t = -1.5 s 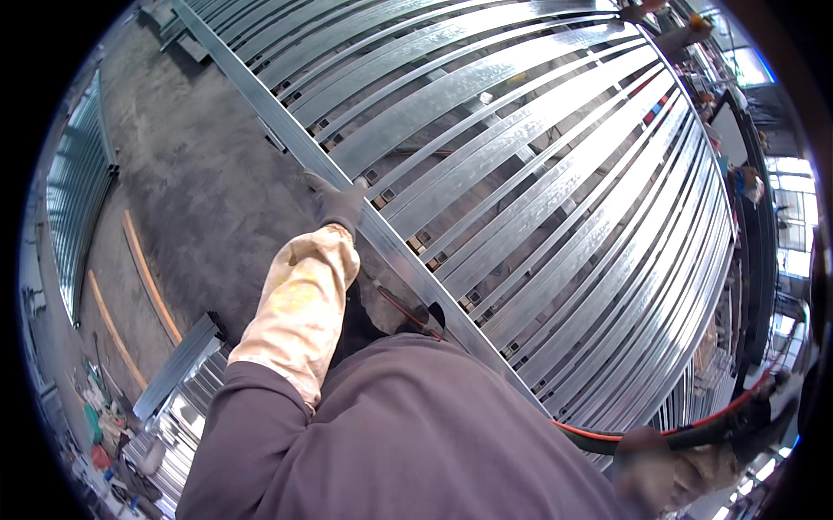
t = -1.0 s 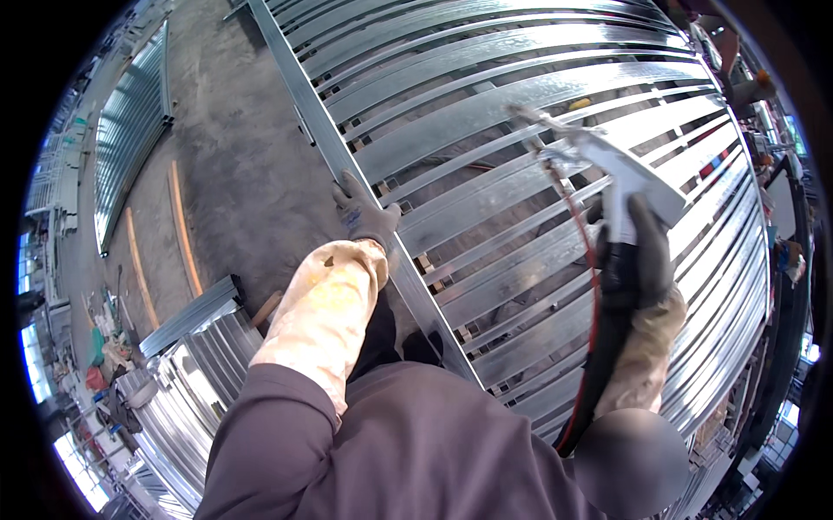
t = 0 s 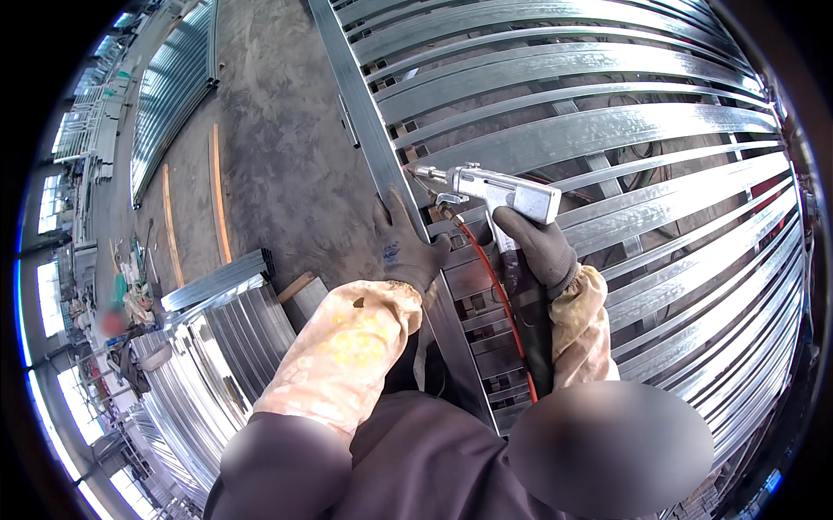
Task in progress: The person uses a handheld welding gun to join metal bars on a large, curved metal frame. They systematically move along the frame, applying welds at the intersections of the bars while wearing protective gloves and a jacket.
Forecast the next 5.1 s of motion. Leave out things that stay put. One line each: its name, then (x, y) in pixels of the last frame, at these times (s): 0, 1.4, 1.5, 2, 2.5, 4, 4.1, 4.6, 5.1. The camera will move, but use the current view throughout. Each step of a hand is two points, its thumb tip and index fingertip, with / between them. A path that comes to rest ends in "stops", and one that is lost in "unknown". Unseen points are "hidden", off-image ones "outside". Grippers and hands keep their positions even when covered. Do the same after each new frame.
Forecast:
silver handheld welding gun with hose: (501, 194) (499, 194) (500, 195) (502, 199) (504, 203) (510, 220) (510, 222) (513, 227) (516, 233)
right hand: (498, 215)/(491, 209) (495, 217)/(489, 211) (494, 218)/(489, 210) (497, 225)/(491, 218) (500, 227)/(493, 217) (506, 245)/(499, 242) (506, 247)/(499, 244) (509, 254)/(501, 246) (512, 259)/(504, 255)

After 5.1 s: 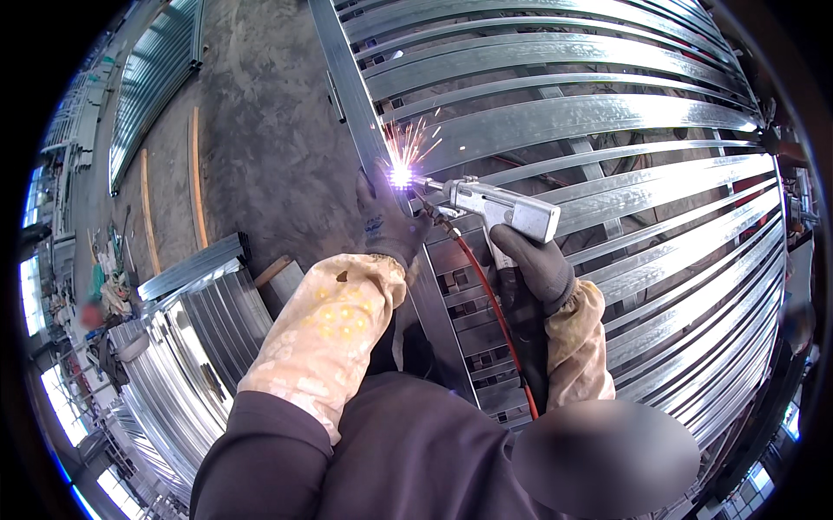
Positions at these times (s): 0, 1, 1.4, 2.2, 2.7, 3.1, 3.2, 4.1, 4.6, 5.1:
silver handheld welding gun with hose: (500, 209) (512, 221) (521, 233) (513, 234) (513, 235) (513, 237) (514, 238) (516, 247) (541, 260) (534, 276)
left hand: (425, 206)/(376, 160) (423, 201)/(373, 163) (423, 193)/(373, 161) (391, 200)/(365, 169) (387, 196)/(362, 176) stops
right hand: (495, 235)/(487, 231) (508, 246)/(495, 237) (522, 253)/(506, 264) (512, 255)/(499, 259) (510, 260)/(499, 260) (511, 262)/(498, 262) (510, 263)/(499, 262) (514, 272)/(501, 276) (538, 282)/(522, 275) (533, 301)/(519, 287)

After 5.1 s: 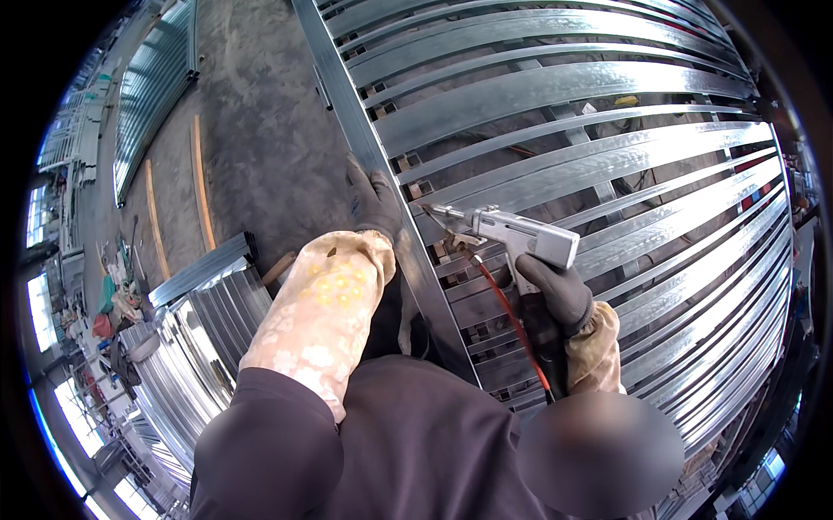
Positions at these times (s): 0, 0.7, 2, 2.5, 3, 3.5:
silver handheld welding gun with hose: (521, 238) (565, 274) (507, 235) (505, 237) (506, 240) (509, 245)
right hand: (521, 262)/(507, 251) (562, 297)/(552, 279) (503, 258)/(492, 235) (501, 261)/(492, 240) (503, 264)/(494, 246) (505, 266)/(498, 268)

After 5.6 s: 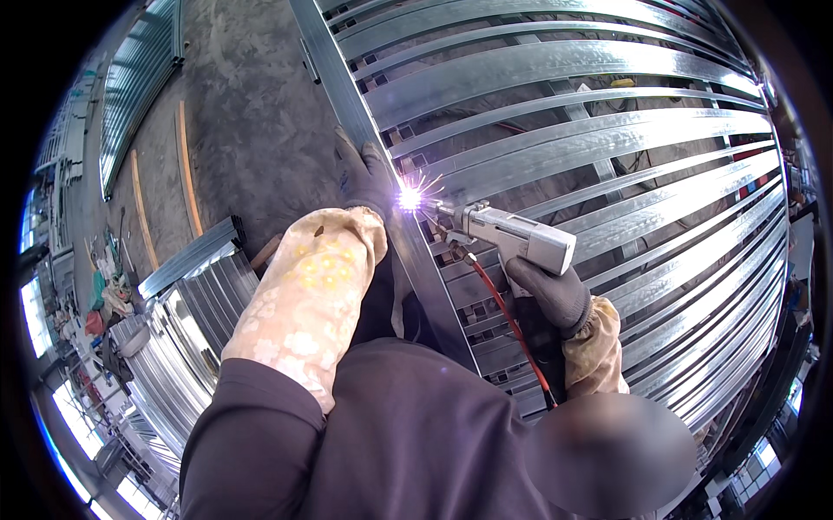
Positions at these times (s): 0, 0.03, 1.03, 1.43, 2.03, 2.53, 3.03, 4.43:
silver handheld welding gun with hose: (515, 239) (515, 239) (519, 248) (520, 251) (523, 256) (525, 259) (527, 263) outside
right hand: (511, 262)/(502, 247) (511, 262)/(502, 249) (517, 272)/(508, 269) (517, 276)/(508, 278) (519, 281)/(510, 281) (519, 286)/(511, 290) (522, 289)/(510, 281) unknown

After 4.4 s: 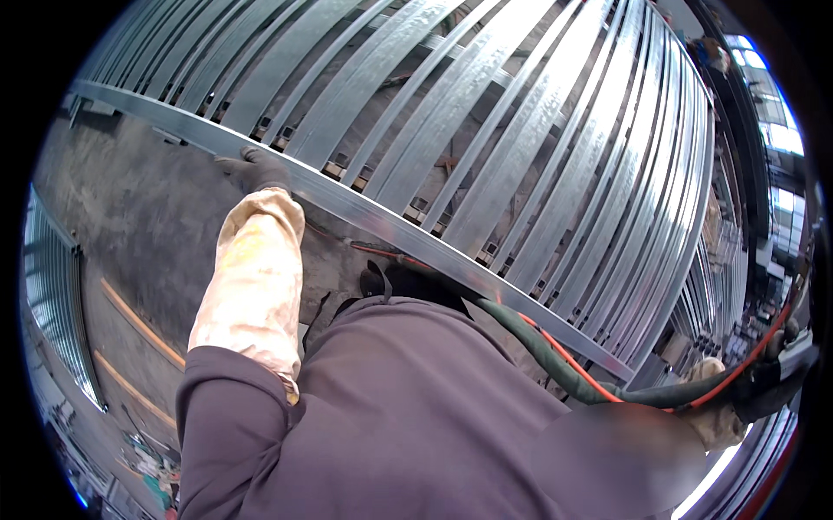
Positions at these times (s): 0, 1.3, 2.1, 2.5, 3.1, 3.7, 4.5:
silver handheld welding gun with hose: (794, 360) hidden hidden hidden (515, 115) (493, 120) (431, 143)
left hand: (245, 148)/(215, 164) (245, 144)/(215, 156) (235, 148)/(239, 160) (298, 191)/(298, 204) (337, 197)/(301, 224) (340, 180)/(298, 210) (305, 199)/(282, 213)

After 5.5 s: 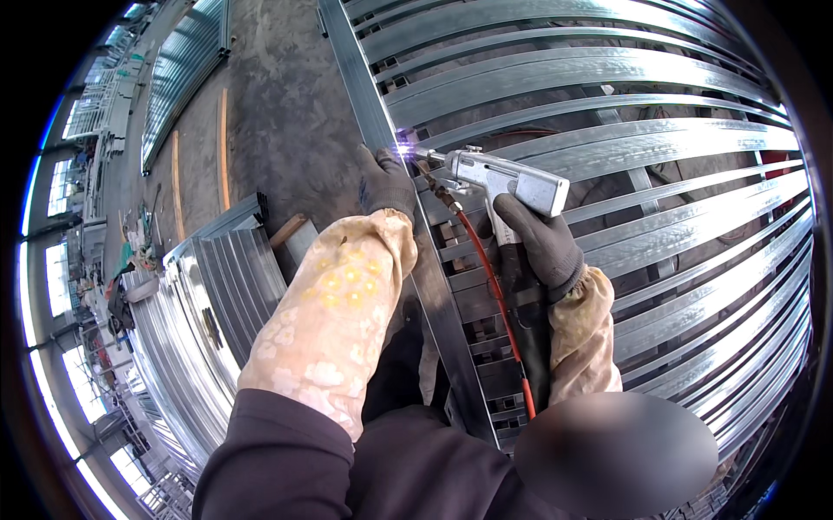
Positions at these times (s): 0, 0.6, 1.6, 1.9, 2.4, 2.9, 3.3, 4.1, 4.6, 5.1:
silver handheld welding gun with hose: (502, 182) (506, 184) (507, 191) (528, 203) (551, 215) (539, 212) (524, 213) (517, 213) stops
left hand: (381, 148)/(360, 148) (387, 149)/(365, 146) (383, 147)/(361, 144) (383, 144)/(361, 144) (387, 146)/(362, 146) (441, 221)/(378, 171) (441, 224)/(380, 173) (442, 224)/(382, 172) (442, 223)/(383, 172) (443, 212)/(384, 171)
right hand: (501, 200)/(490, 196) (503, 206)/(495, 199) (501, 214)/(490, 209) (528, 224)/(516, 221) (548, 241)/(535, 235) (536, 241)/(525, 226) (522, 237)/(511, 224) (514, 238)/(505, 223) (519, 240)/(508, 232) (520, 242)/(508, 234)

